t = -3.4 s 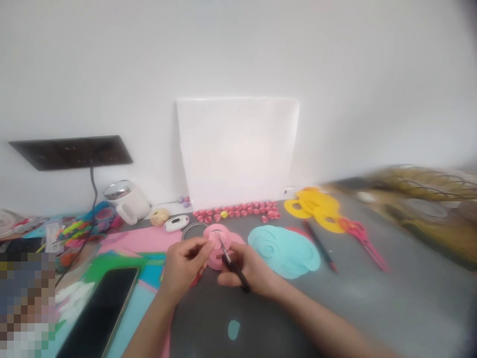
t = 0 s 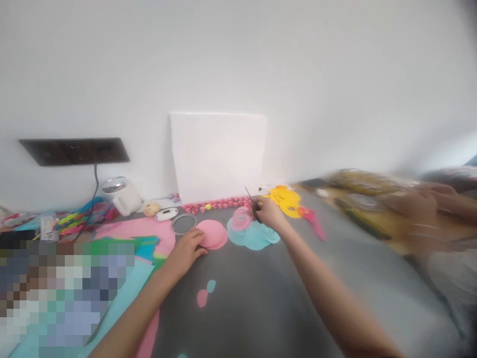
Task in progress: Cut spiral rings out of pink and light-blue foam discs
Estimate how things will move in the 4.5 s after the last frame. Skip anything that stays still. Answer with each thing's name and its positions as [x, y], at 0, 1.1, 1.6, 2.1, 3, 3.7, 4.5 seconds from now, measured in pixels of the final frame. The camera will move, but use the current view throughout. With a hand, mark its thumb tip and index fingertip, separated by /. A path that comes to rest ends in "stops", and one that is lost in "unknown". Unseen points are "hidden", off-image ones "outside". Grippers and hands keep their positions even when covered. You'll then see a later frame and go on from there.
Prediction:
black-handled scissors: [254, 202] [217, 234] [220, 235] [217, 234] [232, 219] stops
pink foam disc: [212, 234] [212, 234] [212, 234] [212, 234] [212, 228] [211, 230] [213, 223]
right hand: [252, 212]/[250, 206] [226, 244]/[214, 234] [225, 245]/[214, 234] [223, 243]/[213, 232] [221, 218]/[226, 216] [227, 214]/[229, 214] [220, 222]/[226, 217]

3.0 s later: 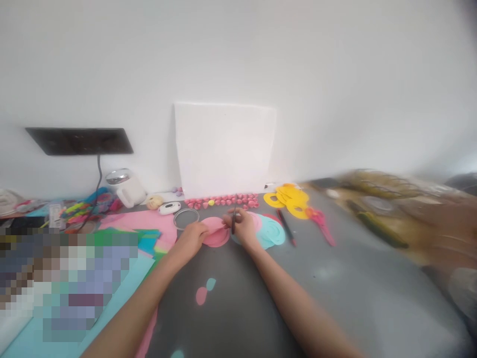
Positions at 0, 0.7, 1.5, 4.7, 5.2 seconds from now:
pink foam disc: [214, 226] [213, 228] [215, 221] [214, 211] [213, 211]
left hand: [211, 232]/[210, 242] [206, 224]/[205, 229] [202, 227]/[207, 226] unknown

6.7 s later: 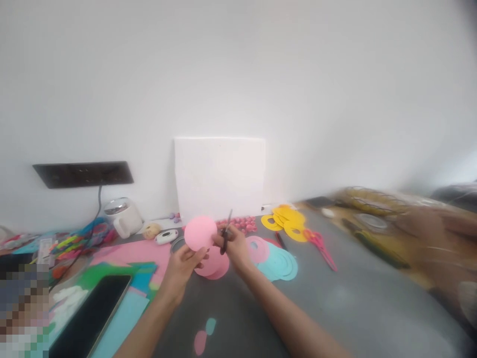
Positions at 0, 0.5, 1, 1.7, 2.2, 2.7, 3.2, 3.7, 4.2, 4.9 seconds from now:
black-handled scissors: [226, 234] [218, 243] [214, 244] [229, 237] [220, 235] [227, 231] [226, 233] [215, 243] [210, 249] [210, 248]
pink foam disc: [200, 234] [190, 222] [197, 225] [192, 227] [189, 226] [202, 231] [202, 231] [186, 227] [189, 228] [193, 229]
left hand: [208, 250]/[205, 245] [199, 228]/[199, 236] [203, 233]/[202, 244] [200, 232]/[202, 240] [199, 231]/[201, 237] [208, 238]/[211, 246] [209, 238]/[210, 248] [197, 231]/[197, 244] unknown
right hand: [212, 235]/[217, 230] [206, 250]/[211, 237] [205, 257]/[204, 249] [215, 240]/[220, 236] [208, 234]/[212, 232] [215, 231]/[218, 228] [211, 236]/[218, 229] [203, 247]/[207, 239] [197, 259]/[204, 249] [197, 255]/[205, 249]

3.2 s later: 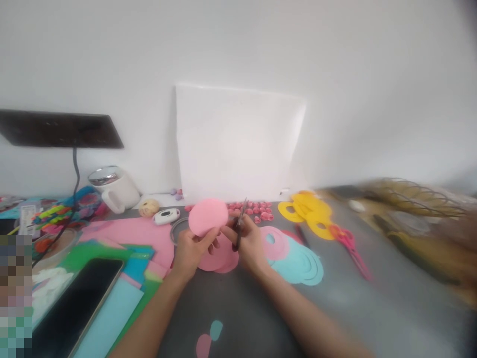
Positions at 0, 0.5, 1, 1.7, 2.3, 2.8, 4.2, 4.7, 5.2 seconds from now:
black-handled scissors: [239, 226] [226, 239] [220, 248] [220, 246] [220, 245] [223, 243] stops
pink foam disc: [208, 218] [187, 212] [191, 214] [197, 216] [196, 216] [200, 218] [203, 215] [204, 213] [203, 218]
left hand: [217, 229]/[217, 240] [202, 220]/[201, 235] unknown
right hand: [220, 229]/[229, 218] [210, 245]/[214, 232] [202, 263]/[210, 245] [203, 258]/[212, 245] [202, 253]/[213, 244] [204, 254]/[217, 240] [207, 251]/[220, 238] stops

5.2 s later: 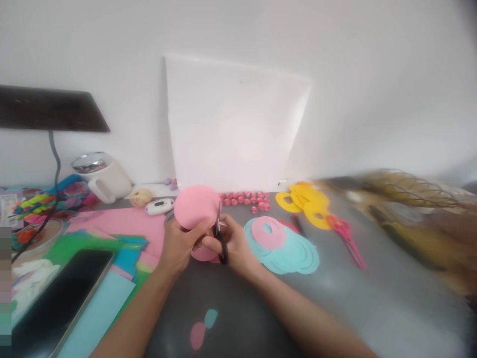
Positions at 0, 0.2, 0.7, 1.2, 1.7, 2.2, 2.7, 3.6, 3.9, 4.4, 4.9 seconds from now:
right hand: [200, 242]/[213, 227] [201, 241]/[213, 229] [201, 237]/[210, 230] [202, 243]/[214, 226] [202, 239]/[213, 228] [203, 237]/[211, 229] [203, 240]/[214, 225] [201, 238]/[211, 229] [203, 237]/[216, 217] [203, 237]/[215, 219] [203, 235]/[212, 221]

